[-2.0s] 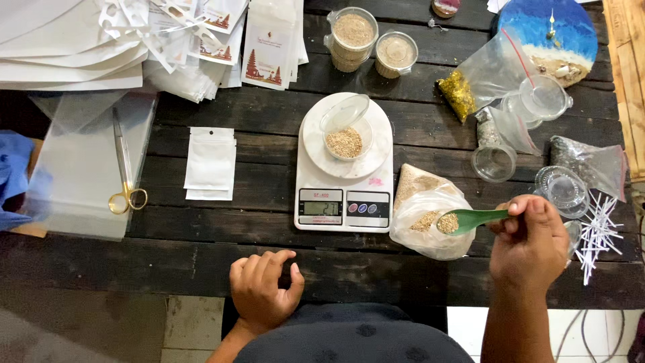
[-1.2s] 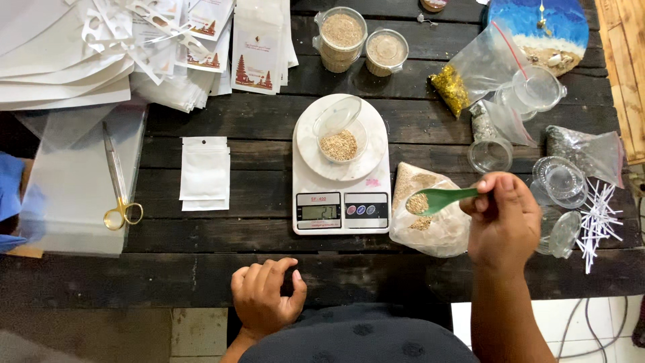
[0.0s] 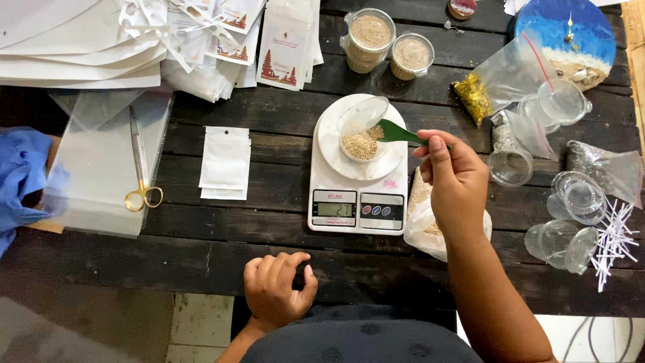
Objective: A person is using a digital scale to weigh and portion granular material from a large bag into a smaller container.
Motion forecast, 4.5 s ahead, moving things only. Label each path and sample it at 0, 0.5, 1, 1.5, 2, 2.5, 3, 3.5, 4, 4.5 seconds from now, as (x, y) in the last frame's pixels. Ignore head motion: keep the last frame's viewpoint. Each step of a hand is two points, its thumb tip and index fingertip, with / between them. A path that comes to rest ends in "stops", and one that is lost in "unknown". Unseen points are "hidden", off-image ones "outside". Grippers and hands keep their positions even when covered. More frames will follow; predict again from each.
green plastic spoon: (399, 134) (390, 132) (485, 209) (457, 225) (458, 225) (470, 224) (470, 225) (472, 225) (479, 228) (486, 225)
right hand: (436, 139)/(420, 134) (419, 152)/(410, 140) (546, 211)/(523, 214) (481, 222)/(464, 226) (492, 218)/(473, 220) (514, 219)/(494, 223) (515, 218)/(497, 224) (517, 219)/(500, 223) (526, 222)/(513, 226) (538, 219)/(524, 225)

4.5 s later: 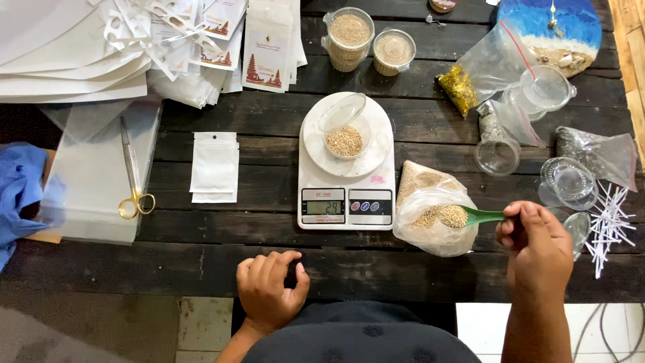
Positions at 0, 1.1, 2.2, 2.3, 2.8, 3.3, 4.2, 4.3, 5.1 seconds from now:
green plastic spoon: (476, 216) (386, 130) (381, 121) (381, 121) (380, 122) (378, 126) (388, 125) (379, 128) (380, 123)
left hand: (300, 265)/(299, 257) (300, 266)/(298, 259) (299, 263)/(299, 259) (299, 265)/(299, 259) (298, 263)/(298, 259) (297, 263)/(297, 258) (340, 271)/(331, 254) (348, 277)/(336, 257) (244, 162)/(269, 124)
right hand: (527, 206)/(513, 213) (432, 107)/(415, 121) (425, 111)/(409, 120) (426, 112)/(411, 120) (424, 116)/(410, 125) (419, 124)/(402, 128) (433, 125)/(415, 129) (424, 127)/(407, 130) (418, 131)/(403, 128)

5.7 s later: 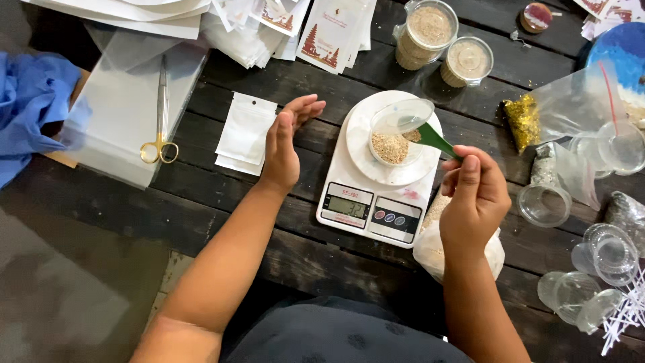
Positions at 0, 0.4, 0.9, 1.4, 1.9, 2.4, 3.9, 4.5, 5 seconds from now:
green plastic spoon: (430, 138) (431, 137) (423, 135) (429, 136) (459, 156) (532, 252) (470, 254) (485, 260) (500, 266)
left hand: (278, 117)/(315, 100) (279, 116)/(316, 102) (283, 116)/(318, 104) (283, 113)/(318, 103) (286, 113)/(316, 104) (299, 119)/(326, 110) stops
right hand: (475, 160)/(456, 151) (472, 161)/(455, 152) (463, 161)/(446, 154) (471, 171)/(450, 166) (499, 196)/(477, 189) (575, 296)/(552, 288) (513, 267)/(495, 266) (536, 277)/(519, 278) (558, 291)/(548, 287)

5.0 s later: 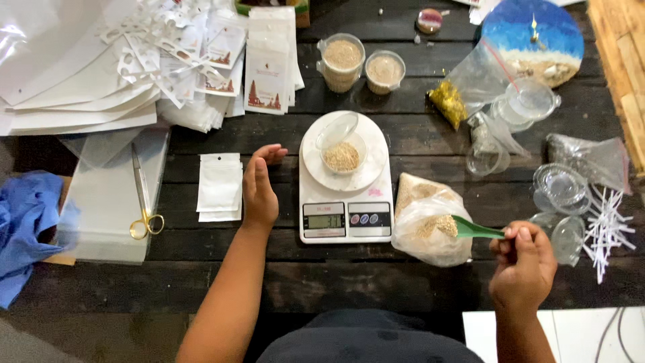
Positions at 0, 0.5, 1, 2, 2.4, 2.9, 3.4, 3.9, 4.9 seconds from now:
green plastic spoon: (471, 229) (416, 181) (364, 149) (367, 147) (368, 143) (364, 144) (361, 141) (350, 148) (345, 157)
right hand: (522, 233)/(514, 233) (463, 178)/(456, 180) (406, 147)/(393, 153) (405, 149)/(390, 153) (406, 150)/(390, 153) (402, 153)/(386, 155) (394, 161)/(382, 160) (379, 158)/(368, 160) (373, 162)/(363, 166)

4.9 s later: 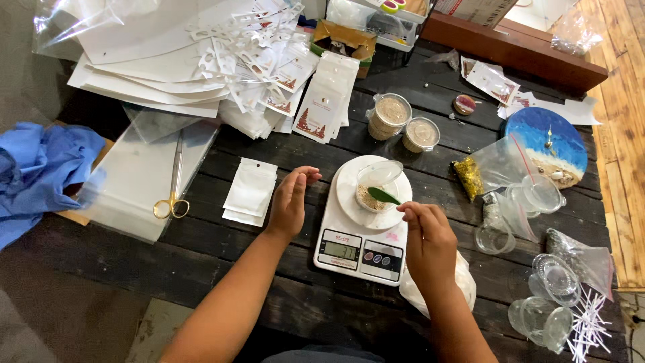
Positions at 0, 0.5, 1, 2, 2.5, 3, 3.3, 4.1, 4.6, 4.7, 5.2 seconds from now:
green plastic spoon: (386, 198) (436, 203) (481, 300) (460, 275) (448, 287) (465, 292) (474, 292) (414, 193) (410, 187) (411, 186) (403, 192)
right hand: (411, 209)/(399, 210) (465, 227)/(456, 222) (520, 308)/(508, 302) (486, 281)/(472, 278) (476, 286)/(462, 285) (502, 291)/(490, 293) (514, 293)/(505, 292) (456, 191)/(443, 190) (445, 187)/(431, 185) (447, 187)/(432, 186) (438, 193)/(423, 192)

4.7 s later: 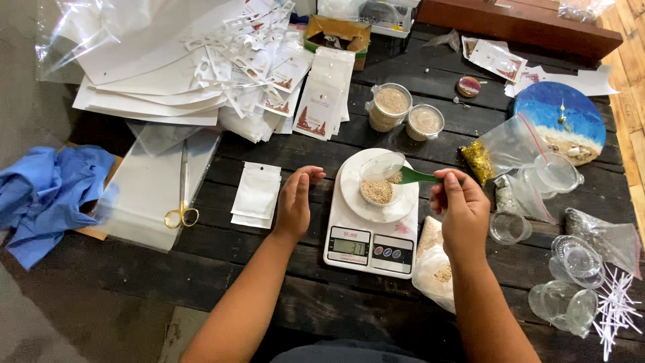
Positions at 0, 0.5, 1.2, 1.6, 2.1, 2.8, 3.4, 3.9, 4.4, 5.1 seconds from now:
green plastic spoon: (414, 176) (406, 183) (409, 181) (393, 186) (402, 186) (478, 269) (461, 256) (468, 272) (480, 275) (455, 208)
right hand: (451, 175)/(436, 174) (443, 181)/(427, 181) (446, 182)/(430, 181) (421, 191)/(409, 190) (430, 191)/(418, 189) (509, 271)/(495, 268) (481, 257)/(466, 256) (502, 269)/(485, 271) (519, 272)/(505, 273) (498, 203)/(487, 205)

